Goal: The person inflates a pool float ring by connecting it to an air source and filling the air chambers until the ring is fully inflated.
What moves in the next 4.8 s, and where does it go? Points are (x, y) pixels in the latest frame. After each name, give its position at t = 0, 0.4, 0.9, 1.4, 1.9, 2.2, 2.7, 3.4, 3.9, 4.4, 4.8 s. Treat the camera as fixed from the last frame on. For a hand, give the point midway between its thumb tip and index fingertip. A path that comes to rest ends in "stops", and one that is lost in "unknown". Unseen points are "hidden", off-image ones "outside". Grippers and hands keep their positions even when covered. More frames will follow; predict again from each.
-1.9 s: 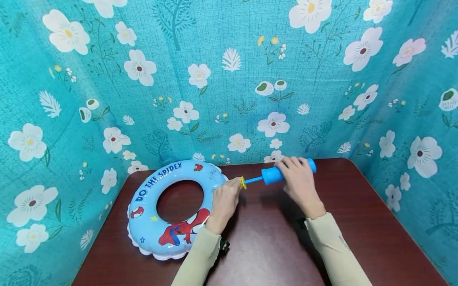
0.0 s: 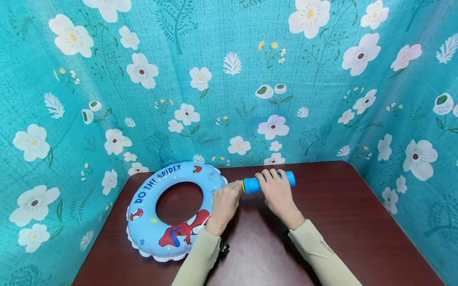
blue and yellow hand air pump: (259, 184) (275, 178) (293, 172) (277, 176) (259, 184) (258, 185) (277, 176) (285, 174) (262, 181) (264, 180) (287, 171)
right hand: (266, 183) (286, 175) (304, 170) (288, 173) (267, 182) (266, 183) (290, 174) (297, 171) (273, 179) (273, 177) (298, 167)

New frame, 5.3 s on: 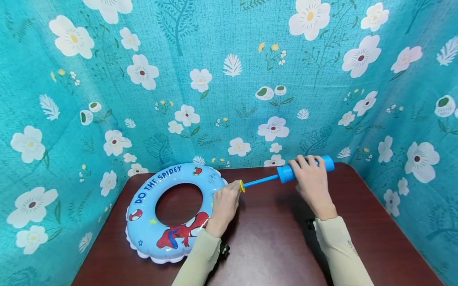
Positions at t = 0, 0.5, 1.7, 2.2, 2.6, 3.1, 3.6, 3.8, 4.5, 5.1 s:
blue and yellow hand air pump: (288, 172) (263, 181) (255, 180) (253, 180) (253, 180) (253, 180) (253, 182) (254, 183) (254, 187) (252, 179)
left hand: (245, 190) (244, 190) (236, 187) (223, 190) (215, 194) stops
right hand: (299, 170) (272, 179) (260, 181) (259, 181) (259, 180) (254, 182) (246, 187) (245, 190) (243, 192) (241, 185)

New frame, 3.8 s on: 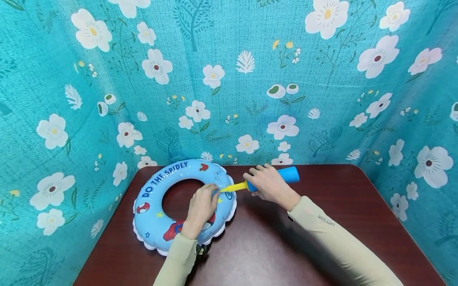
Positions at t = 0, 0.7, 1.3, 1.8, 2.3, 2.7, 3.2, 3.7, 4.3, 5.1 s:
blue and yellow hand air pump: (262, 181) (262, 185) (261, 177) (259, 174) (261, 175) (260, 174) (264, 173) (270, 172) (283, 172) (311, 181)
right hand: (253, 187) (251, 190) (250, 182) (247, 181) (249, 182) (248, 181) (252, 179) (257, 177) (272, 174) (302, 178)

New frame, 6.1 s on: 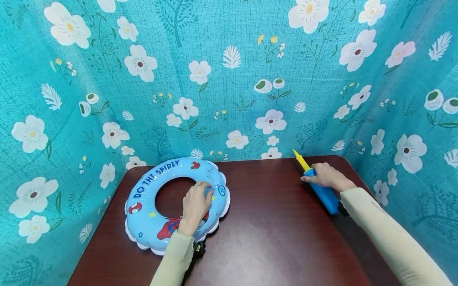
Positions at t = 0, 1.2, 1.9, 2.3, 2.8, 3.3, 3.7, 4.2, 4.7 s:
right hand: (312, 178) (318, 176) (317, 178) (317, 178) (318, 173) (303, 167) (286, 166) (266, 170) (248, 174)

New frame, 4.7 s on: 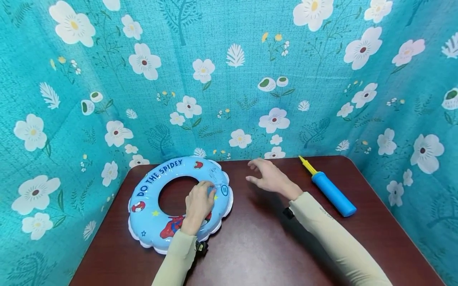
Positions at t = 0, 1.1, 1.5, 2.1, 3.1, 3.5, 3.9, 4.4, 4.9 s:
right hand: (251, 173) (231, 181) (227, 184) (225, 185) (222, 184) (220, 186) (221, 186) (222, 189) (221, 192)

